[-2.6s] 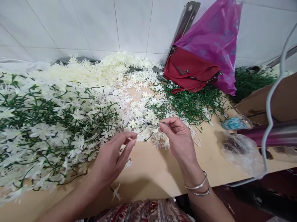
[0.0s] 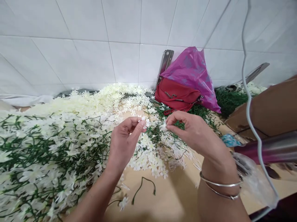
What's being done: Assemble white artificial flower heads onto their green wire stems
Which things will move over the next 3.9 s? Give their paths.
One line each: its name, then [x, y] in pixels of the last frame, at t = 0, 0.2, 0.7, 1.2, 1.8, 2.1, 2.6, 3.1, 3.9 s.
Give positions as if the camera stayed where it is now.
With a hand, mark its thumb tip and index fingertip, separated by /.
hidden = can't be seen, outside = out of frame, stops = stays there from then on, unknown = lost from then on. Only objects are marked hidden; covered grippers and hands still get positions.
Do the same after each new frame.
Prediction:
white artificial flower head: [143, 123] [140, 125] [143, 121] [145, 120] [148, 119] [152, 113] [167, 109] [170, 109] [169, 111]
left hand: [146, 121]/[145, 124] [144, 122]/[144, 122] [144, 120]/[145, 120] [147, 120]/[149, 118] [148, 120]/[151, 119] [146, 122]/[145, 115] [151, 149]/[154, 145] [151, 141]/[150, 142] [142, 138]/[139, 129]
right hand: [168, 125]/[168, 129] [165, 122]/[168, 128] [150, 120]/[149, 124] [148, 122]/[147, 126] [142, 120]/[148, 117] [151, 112]/[155, 116] [165, 109]/[171, 113] [168, 109]/[173, 111] [167, 111]/[172, 113]

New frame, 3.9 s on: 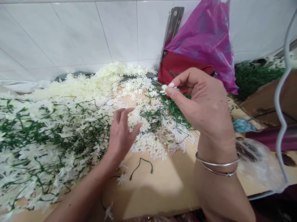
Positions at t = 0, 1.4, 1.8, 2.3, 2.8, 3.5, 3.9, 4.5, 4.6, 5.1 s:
bent green wire stem: [141, 159] [138, 162] [138, 164] [134, 165] [140, 164] [136, 166] [141, 167] [139, 171] stops
white artificial flower head: [167, 87] [136, 144] [138, 143] [137, 142] [138, 142] [138, 144] [144, 150] [152, 167] stops
left hand: [139, 122]/[135, 112] [132, 145]/[134, 143] [135, 145]/[136, 148] [135, 144]/[137, 148] [136, 144]/[138, 146] [136, 144]/[137, 148] [141, 149]/[143, 151] [144, 151]/[150, 148] [142, 148]/[146, 144] [137, 143]/[138, 141]
right hand: [165, 88]/[171, 90] [135, 142]/[139, 142] [137, 144]/[141, 144] [134, 143]/[139, 145] [136, 141]/[138, 142] [135, 143]/[140, 145] [155, 131]/[156, 130] [166, 129]/[164, 131] [166, 126]/[166, 128] [150, 134]/[151, 136]

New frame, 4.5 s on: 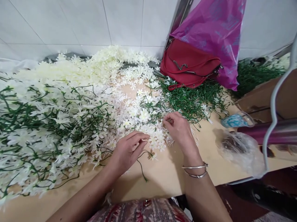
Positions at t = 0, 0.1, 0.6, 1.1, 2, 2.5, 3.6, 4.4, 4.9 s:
bent green wire stem: [139, 160] [139, 160] [139, 160] [139, 160] [139, 160] [139, 160] [139, 160] [139, 160] [142, 170]
white artificial flower head: hidden hidden [139, 132] [132, 129] [139, 127] [139, 128] [136, 127] [140, 127] [152, 121]
left hand: [145, 141]/[150, 138] [143, 138]/[147, 134] [138, 133]/[139, 131] [136, 128]/[134, 130] [138, 128]/[138, 130] [139, 128]/[139, 131] [138, 127]/[135, 128] [138, 130]/[140, 126] [144, 165]/[147, 161]
right hand: [166, 121]/[164, 123] [167, 118]/[167, 120] [151, 125]/[152, 127] [167, 119]/[163, 117] [144, 127]/[143, 130] [142, 127]/[141, 130] [139, 130]/[139, 127] [143, 127]/[143, 130] [152, 122]/[157, 125]

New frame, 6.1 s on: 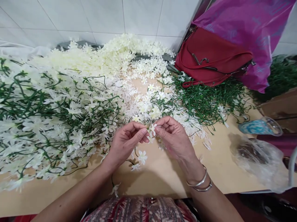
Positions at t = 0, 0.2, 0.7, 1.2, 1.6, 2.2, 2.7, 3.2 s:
bent green wire stem: [136, 152] [137, 152] [134, 155] [135, 151] [134, 151] [136, 150] [137, 149] [133, 139]
white artificial flower head: [142, 157] [145, 157] [139, 157] [144, 151] [139, 152] [141, 151] [143, 151] hidden
white artificial flower head: [153, 129] [152, 130] [147, 133] [149, 129] [147, 130] [148, 128] [149, 127] [150, 130]
left hand: [149, 129]/[147, 131] [148, 131]/[149, 132] [146, 133]/[145, 137] [147, 131]/[146, 131] [144, 131]/[144, 134] [146, 129]/[146, 132] [147, 127]/[147, 132] [144, 131]/[147, 130]
right hand: [153, 128]/[157, 126] [152, 128]/[156, 127] [148, 132]/[150, 132] [149, 129]/[153, 129] [145, 130]/[150, 131] [148, 127]/[152, 127] [150, 125]/[152, 122] [149, 129]/[150, 128]

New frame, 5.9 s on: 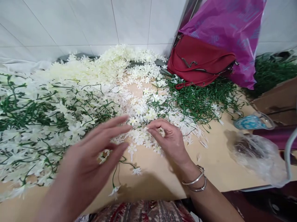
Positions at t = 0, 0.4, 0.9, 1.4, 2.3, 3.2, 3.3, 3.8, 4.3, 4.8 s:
white artificial flower head: hidden [137, 128] [135, 127] [135, 128] [136, 126] [144, 128] [143, 128] [144, 128] [143, 129] [147, 127]
left hand: [135, 143]/[140, 130] [133, 132]/[135, 129] [137, 125]/[133, 126] [138, 125]/[133, 124] [137, 127]/[135, 126] [144, 127]/[144, 126] [143, 127]/[144, 126] [143, 129]/[144, 125] stops
right hand: [148, 128]/[147, 130] [142, 127]/[138, 125] [162, 119]/[165, 118] [193, 110]/[195, 108] [160, 122]/[161, 126] [148, 129]/[146, 133] [148, 129]/[146, 133] [147, 128]/[147, 128] [146, 129]/[146, 134] [151, 125]/[150, 125]

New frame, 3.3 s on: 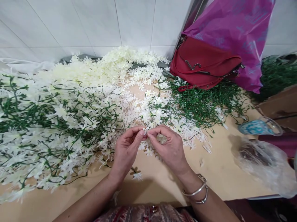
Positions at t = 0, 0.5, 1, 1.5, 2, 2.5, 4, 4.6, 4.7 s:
white artificial flower head: [145, 131] [146, 132] [145, 132] [149, 131] [176, 119] [178, 117] [168, 119] [157, 127] [158, 127]
thin green wire stem: [152, 133] [152, 133] [152, 133] [152, 133] [152, 133] hidden [148, 135] [144, 134] [145, 134]
left hand: [146, 131]/[146, 129] [145, 132]/[146, 129] [144, 133]/[146, 130] [144, 135]/[147, 131] [146, 140]/[147, 136] [155, 138]/[157, 137] [142, 131]/[145, 131] [138, 133]/[143, 129] [139, 135]/[143, 130]
right hand: [150, 133]/[148, 137] [149, 132]/[149, 132] [148, 133]/[148, 138] [153, 129]/[152, 129] [178, 118]/[179, 120] [179, 116]/[181, 118] [166, 120]/[168, 121] [156, 127]/[158, 127] [156, 126]/[159, 126]

